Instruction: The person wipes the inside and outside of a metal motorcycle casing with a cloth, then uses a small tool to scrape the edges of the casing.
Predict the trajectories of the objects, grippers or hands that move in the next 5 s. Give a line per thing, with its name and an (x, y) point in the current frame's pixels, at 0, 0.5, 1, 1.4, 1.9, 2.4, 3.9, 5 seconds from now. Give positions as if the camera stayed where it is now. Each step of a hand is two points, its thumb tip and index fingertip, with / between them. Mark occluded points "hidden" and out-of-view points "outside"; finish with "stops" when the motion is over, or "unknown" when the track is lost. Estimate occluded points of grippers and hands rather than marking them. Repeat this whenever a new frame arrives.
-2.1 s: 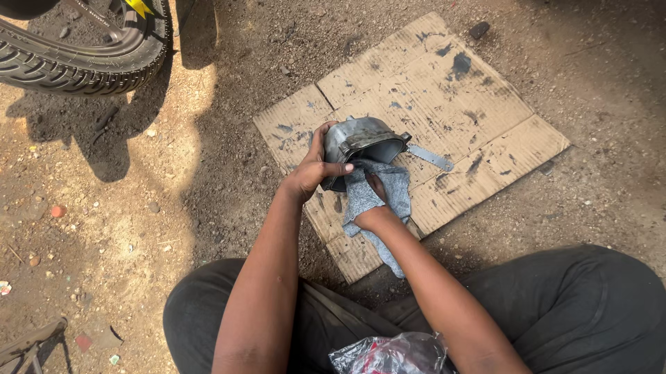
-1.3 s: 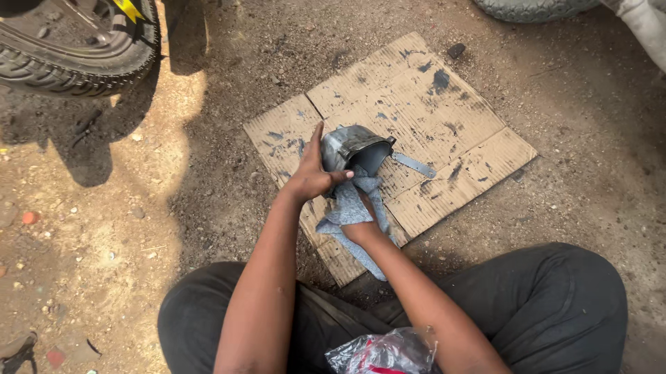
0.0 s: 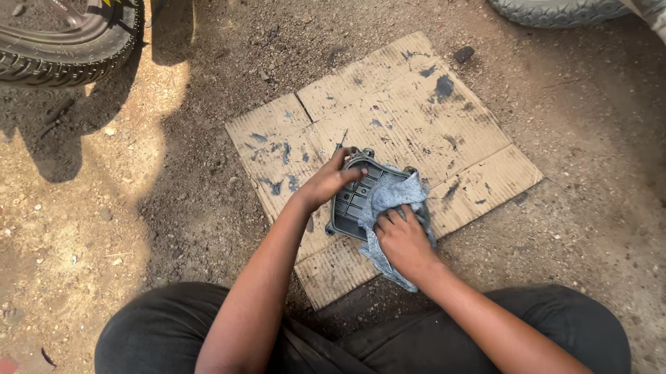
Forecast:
grey metal engine casing: (368, 195) (381, 180) (400, 165) (392, 161) (391, 171) (377, 175) (384, 180) (427, 191)
blue-grey cloth: (393, 213) (402, 210) (408, 211) (400, 209) (401, 219) (434, 253) (417, 268) (420, 261)
left hand: (363, 175)/(351, 153) (360, 164)/(366, 123) (370, 175)/(371, 124) (359, 169)/(355, 132) (358, 177)/(351, 141) (342, 167)/(334, 148) (363, 176)/(362, 132) (430, 199)/(409, 143)
right hand: (386, 237)/(384, 229) (397, 219)/(392, 212) (398, 219)/(385, 199) (382, 236)/(365, 208) (365, 233)/(353, 208) (497, 241)/(476, 226) (411, 240)/(420, 244) (439, 217)/(446, 219)

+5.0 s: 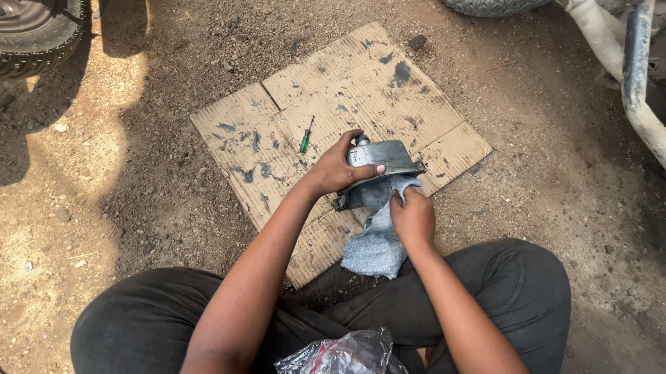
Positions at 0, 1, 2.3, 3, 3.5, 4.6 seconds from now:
grey metal engine casing: (379, 171) (370, 163) (384, 168) (362, 149) (371, 143) (364, 149)
blue-grey cloth: (379, 237) (374, 237) (369, 243) stops
left hand: (382, 176)/(360, 132) (360, 163)/(331, 133) (369, 177)/(345, 149) (337, 150)/(323, 112) (346, 149)/(337, 107) (334, 147)/(330, 117)
right hand: (392, 196)/(397, 197) (396, 208)/(405, 169) (381, 213)/(399, 192) (398, 173)/(399, 160) (389, 163)/(385, 160) (383, 171)/(379, 170)

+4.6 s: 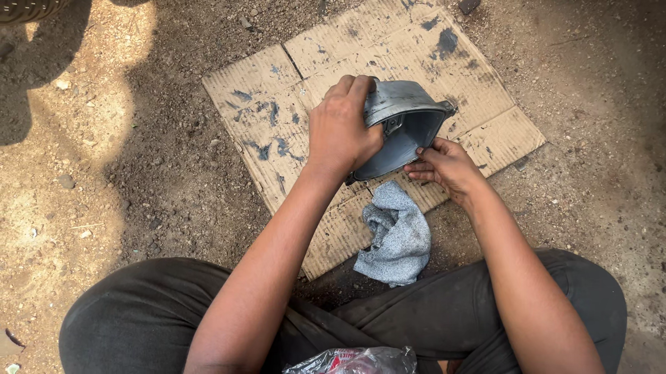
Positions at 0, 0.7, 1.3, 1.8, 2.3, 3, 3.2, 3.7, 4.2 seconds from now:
grey metal engine casing: (403, 125) (415, 130) (407, 127) (422, 130) (403, 123) (393, 129) (396, 132) stops
left hand: (369, 124)/(367, 83) (387, 133)/(391, 91) (374, 128)/(378, 90) (388, 135)/(399, 98) (370, 123)/(379, 85) (368, 135)/(379, 96) (371, 135)/(382, 94) (372, 130)/(380, 94) (370, 129)/(377, 93)
right hand: (420, 151)/(415, 149) (419, 158)/(412, 155) (415, 155)/(411, 152) (421, 159)/(416, 154) (429, 156)/(420, 143) (401, 165)/(396, 156) (402, 166)/(400, 162) (399, 173)/(404, 165) (476, 156)/(485, 145)

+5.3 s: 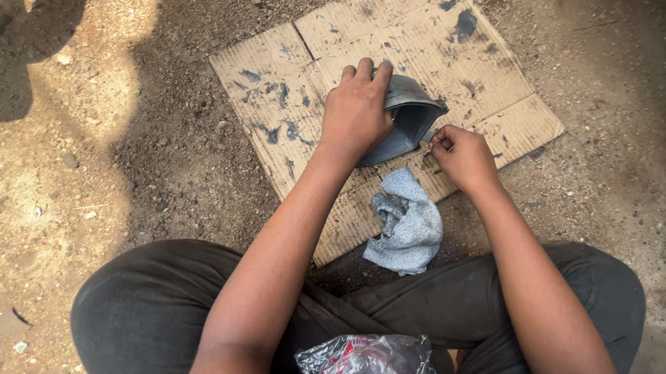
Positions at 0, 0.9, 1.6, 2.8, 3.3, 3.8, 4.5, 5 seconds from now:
grey metal engine casing: (404, 116) (418, 91) (399, 111) (373, 126) (372, 132) stops
blue-grey cloth: (405, 224) (405, 224) (405, 224) (405, 224) (415, 218) (450, 168) (406, 231) (515, 200)
left hand: (378, 110)/(383, 70) (366, 106)/(376, 55) (353, 100)/(338, 72) (334, 108)/(332, 98) (425, 129)/(402, 154) (446, 83)/(441, 87) (525, 126)/(540, 136) (569, 361)/(588, 351)
right hand: (432, 147)/(437, 143) (454, 117)/(453, 105) (446, 113)/(441, 107) (410, 221)/(414, 195) (434, 194)/(424, 170) (460, 144)/(463, 121) (370, 185)/(345, 191) (380, 187)/(359, 185)

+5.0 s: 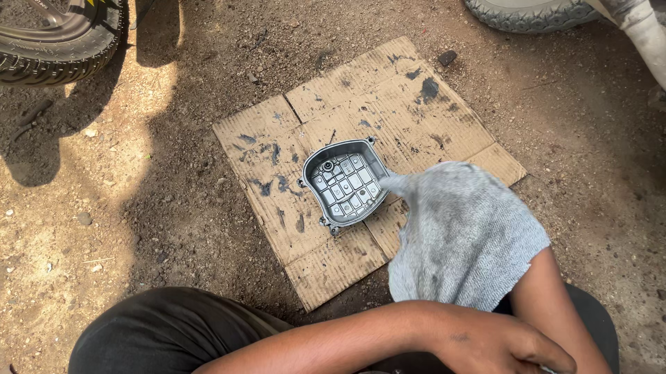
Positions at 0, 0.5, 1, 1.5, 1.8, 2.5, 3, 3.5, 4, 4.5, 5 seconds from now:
grey metal engine casing: (347, 183) (366, 190) (365, 193) (378, 173) (379, 176) (380, 176) (366, 180) (375, 176) stops
blue-grey cloth: (463, 237) (556, 184) (407, 206) (394, 215) (400, 217) (397, 214) (399, 205) (398, 211) (399, 211) (393, 209) (391, 211)
left hand: outside (349, 165)/(316, 148) (352, 172)/(353, 156) (359, 166)/(367, 148) (361, 169)/(369, 152) (360, 171)/(371, 151) (347, 159)/(353, 145) (357, 168)/(368, 147) (370, 165)/(378, 149) (364, 169)/(379, 149) (363, 172)/(377, 153)
right hand: (354, 230)/(336, 229) (420, 141)/(414, 127) (387, 184)/(372, 172) (369, 212)/(369, 202) (373, 204)/(373, 200) (366, 206)/(368, 198) (376, 196)/(375, 185) (374, 199)/(377, 179) (380, 203)/(381, 193) (369, 190)/(369, 179) (368, 197)/(370, 189)

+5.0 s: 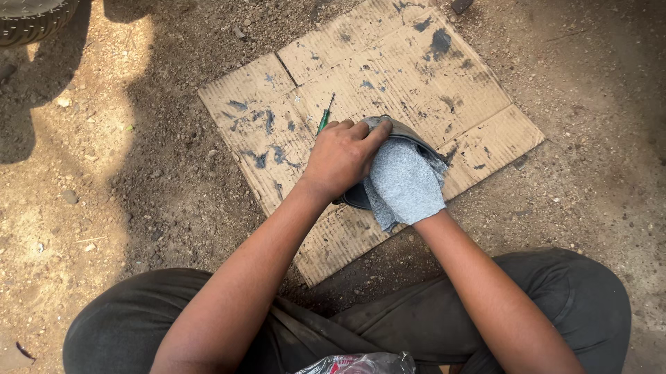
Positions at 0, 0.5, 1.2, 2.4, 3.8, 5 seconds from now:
blue-grey cloth: (404, 182) (400, 180) (395, 179) (387, 181) (389, 174) (387, 174)
left hand: (372, 145)/(389, 123) (375, 136)/(380, 117) (360, 125)/(362, 110) (356, 127)/(359, 112) (357, 120)/(359, 109) (364, 128)/(371, 113)
right hand: (378, 167)/(379, 157) (373, 168)/(376, 159) (365, 172)/(366, 165) (356, 171)/(357, 165) (359, 161)/(358, 147) (351, 161)/(352, 137)

